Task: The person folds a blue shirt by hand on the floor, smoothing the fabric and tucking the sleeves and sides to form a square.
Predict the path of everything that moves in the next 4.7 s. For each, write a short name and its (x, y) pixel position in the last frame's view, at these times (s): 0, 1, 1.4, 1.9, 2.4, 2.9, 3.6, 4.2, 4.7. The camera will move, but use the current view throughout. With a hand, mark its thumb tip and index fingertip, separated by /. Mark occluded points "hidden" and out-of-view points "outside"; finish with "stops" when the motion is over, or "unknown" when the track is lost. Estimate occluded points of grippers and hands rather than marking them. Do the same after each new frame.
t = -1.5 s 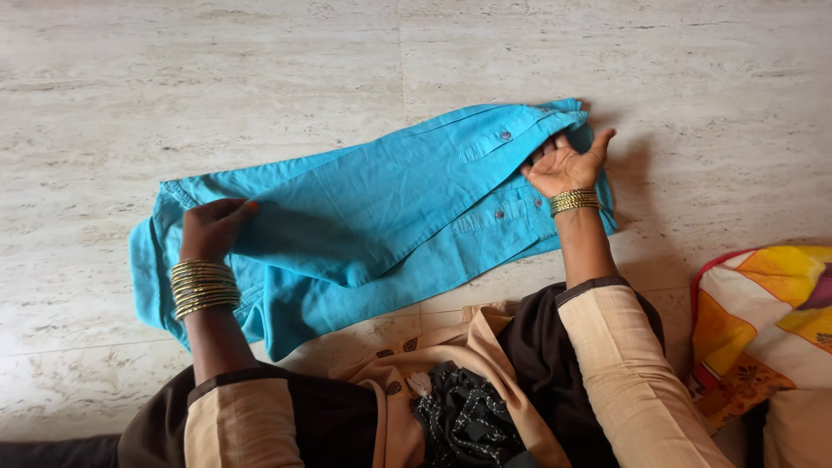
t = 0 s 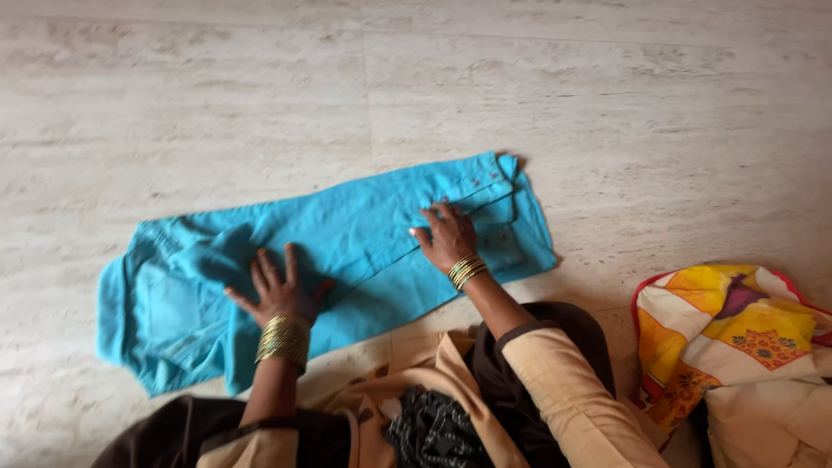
blue button-up shirt: (331, 266) (293, 269) (294, 269) (303, 259) (313, 256) (344, 252) (347, 252) (342, 251) (320, 254)
left hand: (333, 279)/(287, 243) (350, 243)/(325, 211) (348, 245)/(324, 214) (345, 239)/(321, 208) (351, 237)/(325, 205) (350, 240)/(316, 208) (332, 243)/(289, 212) (257, 231)/(205, 210) (356, 237)/(323, 203)
right hand: (411, 229)/(422, 210) (419, 190)/(445, 151) (440, 188)/(469, 154) (427, 210)/(448, 170) (404, 225)/(423, 176) (387, 247)/(396, 196) (390, 248)/(402, 196) (386, 244)/(400, 192) (388, 226)/(405, 176)

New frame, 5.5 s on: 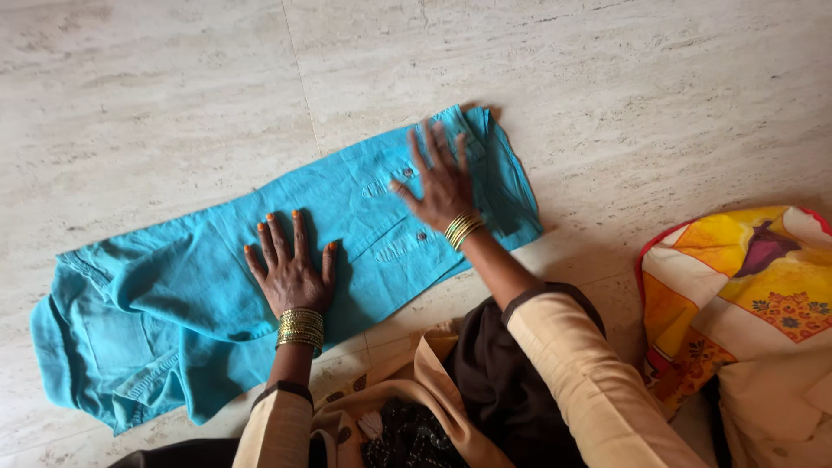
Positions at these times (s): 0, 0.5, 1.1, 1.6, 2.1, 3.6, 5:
blue button-up shirt: (289, 266) (285, 260) (276, 276) (248, 278) (260, 288) (273, 275) (264, 288)
left hand: (332, 241)/(294, 207) (331, 238)/(293, 204) (333, 244)/(292, 211) (278, 261)/(284, 216) (292, 266)/(296, 224) (359, 284)/(317, 265) (360, 266)/(349, 253)
right hand: (393, 184)/(415, 130) (494, 133)/(539, 128) (410, 198)/(426, 150) (343, 241)/(346, 187) (411, 282)/(375, 263) (444, 276)/(442, 258) (394, 242)/(392, 232)

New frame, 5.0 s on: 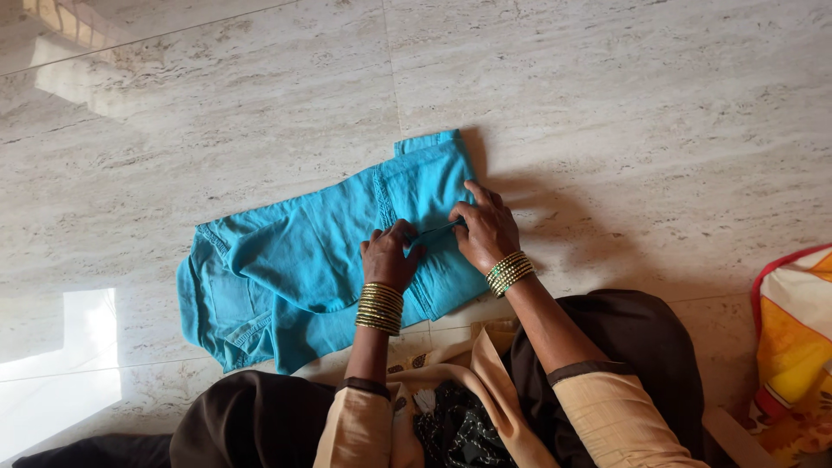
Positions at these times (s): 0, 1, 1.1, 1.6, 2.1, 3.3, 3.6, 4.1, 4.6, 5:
blue button-up shirt: (338, 257) (341, 236) (332, 245) (326, 256) (323, 245) (380, 260) (378, 258) (363, 267) (365, 256) (389, 250)
left hand: (423, 249)/(415, 237) (471, 232)/(443, 199) (450, 234)/(422, 202) (447, 242)/(416, 208) (443, 235)/(411, 201) (445, 249)/(412, 230) (455, 259)/(415, 237) (427, 254)/(393, 232) (435, 246)/(405, 218) (463, 255)/(408, 229)
right hand: (458, 231)/(456, 221) (475, 203)/(497, 179) (461, 188)/(486, 151) (405, 189)/(423, 140) (421, 206)/(423, 160) (478, 184)/(484, 156) (419, 221)/(421, 178) (436, 209)/(447, 169) (422, 210)/(431, 174) (473, 230)/(489, 209)

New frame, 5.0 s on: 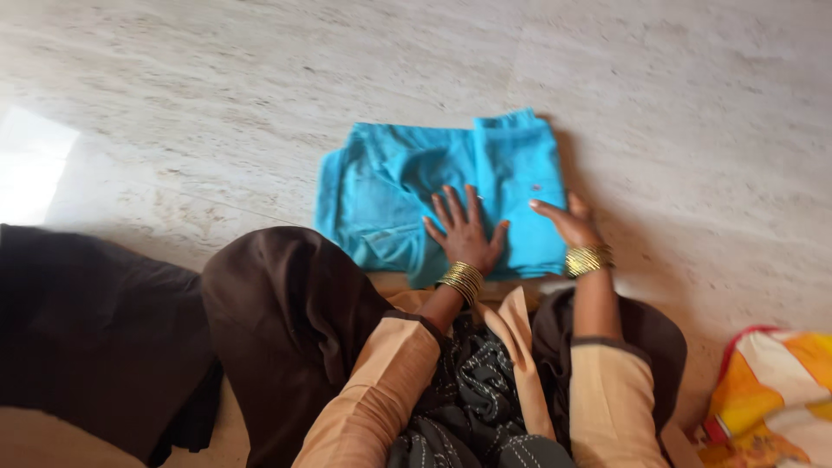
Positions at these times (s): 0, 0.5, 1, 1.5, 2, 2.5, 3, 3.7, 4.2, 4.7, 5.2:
blue button-up shirt: (442, 198) (439, 208) (462, 207) (477, 239) (479, 220) (474, 205) (472, 218) (470, 213) (516, 147) (490, 189) (484, 192)
left hand: (509, 222)/(468, 184) (433, 193)/(425, 176) (446, 213)/(428, 230) (448, 242)/(421, 247) (469, 202)/(463, 167) (439, 179)/(417, 148) (472, 193)/(460, 159) (419, 177)/(397, 182) (431, 174)/(436, 152) (475, 183)/(462, 147) (469, 190)/(455, 156)
right hand: (531, 200)/(543, 190) (506, 179)/(515, 158) (502, 201)/(518, 173) (514, 206)/(542, 178) (469, 198)/(487, 162) (508, 173)/(544, 153) (475, 193)/(491, 161) (522, 191)/(550, 187) (575, 188)/(583, 151) (485, 176)/(505, 144) (472, 188)/(488, 154)

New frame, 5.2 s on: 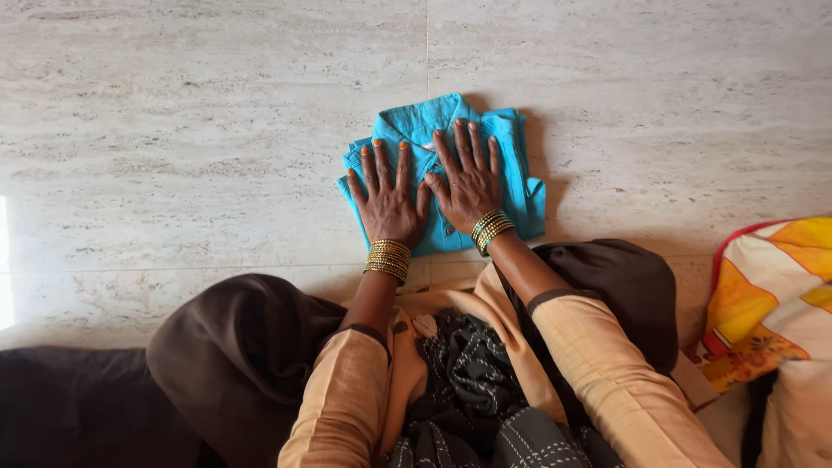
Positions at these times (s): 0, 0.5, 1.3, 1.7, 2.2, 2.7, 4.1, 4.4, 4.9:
blue button-up shirt: (442, 178) (438, 193) (437, 172) (439, 175) (435, 184) (444, 188) (432, 174) (431, 178) (431, 195)
left hand: (426, 181)/(400, 143) (400, 184)/(367, 151) (355, 154)/(325, 141) (353, 152)/(340, 141) (407, 166)/(379, 132) (385, 172)/(350, 144) (423, 164)/(407, 125) (407, 174)/(378, 141) (426, 162)/(410, 124)
right hand: (428, 176)/(438, 132) (450, 164)/(469, 122) (547, 112)/(534, 119) (507, 155)/(517, 156) (437, 160)/(459, 112) (470, 161)/(496, 121) (414, 161)/(440, 109) (454, 150)/(488, 109) (426, 169)/(433, 122)

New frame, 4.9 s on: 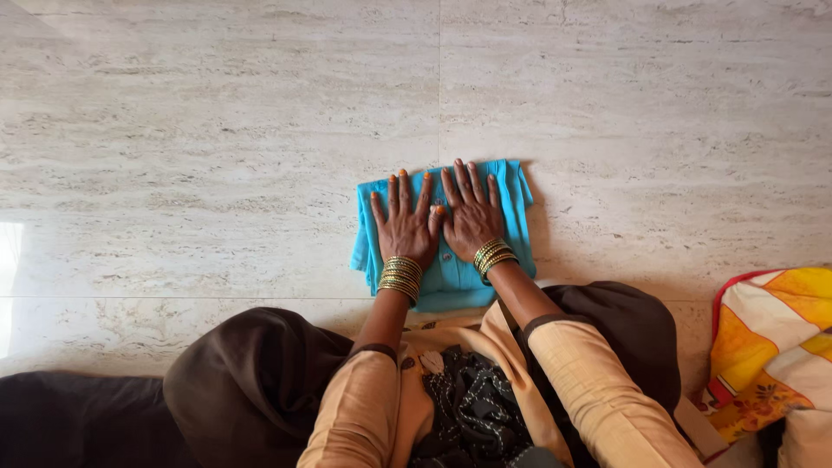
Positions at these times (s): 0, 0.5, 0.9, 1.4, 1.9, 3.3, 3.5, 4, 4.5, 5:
blue button-up shirt: (443, 234) (452, 224) (444, 217) (451, 234) (471, 161) (455, 246) (453, 247) (449, 239) (450, 238) (447, 231)
left hand: (440, 203)/(426, 169) (400, 205)/(372, 174) (433, 207)/(420, 173) (382, 219)/(345, 211) (398, 204)/(399, 178) (435, 230)/(415, 195) (434, 230)/(413, 195) (425, 229)/(403, 197) (429, 224)/(403, 192) (397, 204)/(367, 176)
right hand: (440, 209)/(447, 167) (491, 188)/(522, 155) (440, 203)/(457, 163) (501, 207)/(545, 183) (531, 195)/(540, 183) (437, 230)/(452, 183) (437, 232)/(452, 186) (490, 185)/(516, 152) (475, 188)/(508, 150) (446, 209)/(469, 166)

